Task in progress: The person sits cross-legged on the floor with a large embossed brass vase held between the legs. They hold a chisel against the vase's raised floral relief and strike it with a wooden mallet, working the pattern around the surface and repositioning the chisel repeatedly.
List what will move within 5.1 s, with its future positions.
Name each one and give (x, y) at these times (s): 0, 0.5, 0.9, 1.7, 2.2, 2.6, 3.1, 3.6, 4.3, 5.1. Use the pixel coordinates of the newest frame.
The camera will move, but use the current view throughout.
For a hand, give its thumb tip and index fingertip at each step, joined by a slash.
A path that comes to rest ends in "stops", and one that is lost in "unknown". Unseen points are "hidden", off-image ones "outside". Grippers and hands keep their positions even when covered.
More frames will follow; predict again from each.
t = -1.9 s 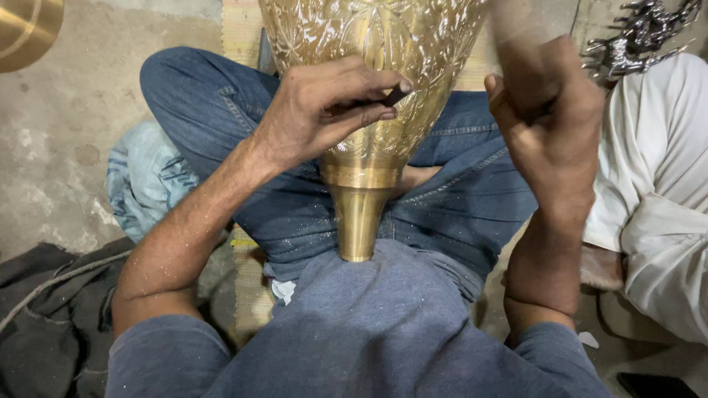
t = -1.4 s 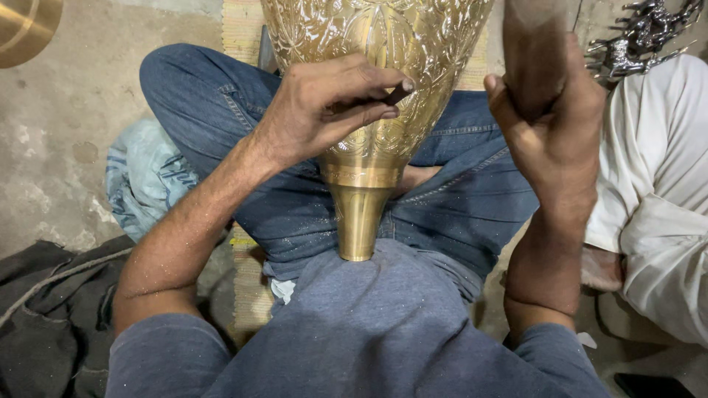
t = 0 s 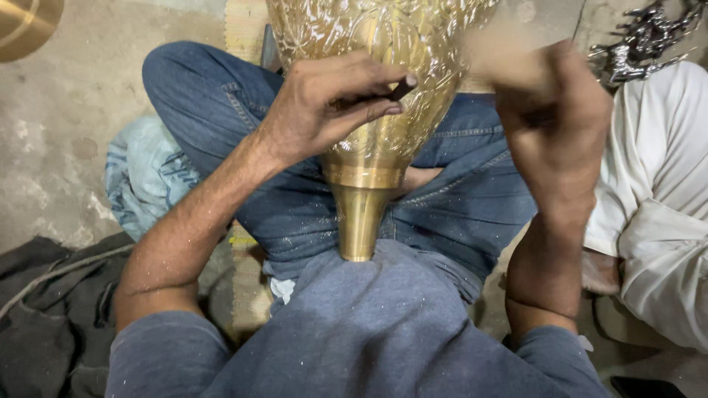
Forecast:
small metal chisel: (402, 88) (402, 85) (395, 92) (400, 84) (399, 85) (397, 84) (401, 84) (381, 88) (395, 93) (271, 20)
wooden mallet: (518, 66) (529, 63) (476, 82) (504, 51) (522, 56) (477, 67) (501, 71) (471, 88) (479, 109) (540, 73)
left hand: (390, 111)/(401, 78) (391, 109)/(402, 72) (390, 109)/(401, 72) (391, 104)/(399, 68) (388, 105)/(397, 72) (391, 105)/(398, 72) (391, 107)/(398, 72) (385, 109)/(397, 73) (381, 111)/(405, 76) (292, 30)/(283, 3)
right hand: (504, 98)/(523, 69) (506, 86)/(529, 71) (498, 94)/(523, 78) (502, 78)/(527, 53) (485, 87)/(510, 69) (504, 83)/(521, 69) (510, 85)/(517, 79) (495, 88)/(520, 66) (492, 114)/(512, 93) (498, 84)/(532, 61)

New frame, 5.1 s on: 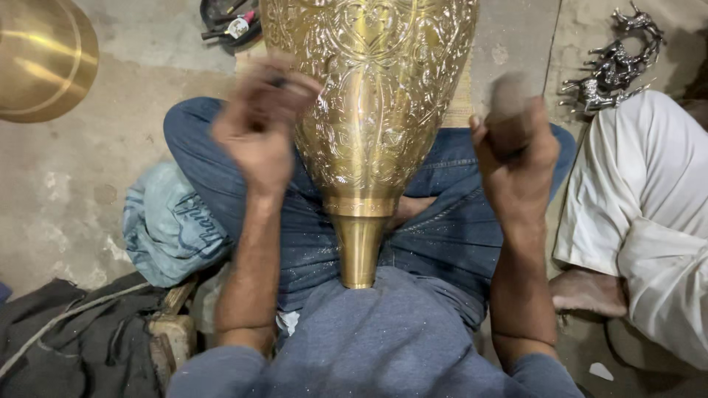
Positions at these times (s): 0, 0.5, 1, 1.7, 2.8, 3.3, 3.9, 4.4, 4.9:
large embossed brass vase: (367, 88) (362, 87) (366, 90) (365, 101) (366, 92) (366, 94) (366, 101) (365, 108) (362, 109)
small metal chisel: (277, 83) (231, 57) (249, 74) (249, 61) (248, 60) (249, 59) (264, 64) stops
wooden mallet: (510, 113) (489, 26) (510, 47) (466, 85) (465, 70) (464, 72) (472, 79) (463, 99) (463, 96)
left hand: (294, 90)/(287, 70) (236, 42)/(218, 21) (248, 31)/(242, 11) (254, 34)/(265, 28) (252, 32)/(264, 25) (253, 25)/(261, 14) (275, 41)/(284, 34) (264, 32)/(274, 27) (270, 46)/(279, 37)
right hand: (476, 124)/(502, 104) (456, 32)/(489, 3) (466, 34)/(492, 21) (464, 21)/(441, 14) (456, 19)/(437, 15) (465, 12)/(445, 15) (464, 14)/(453, 8) (465, 21)/(441, 23) (463, 20)/(445, 16)

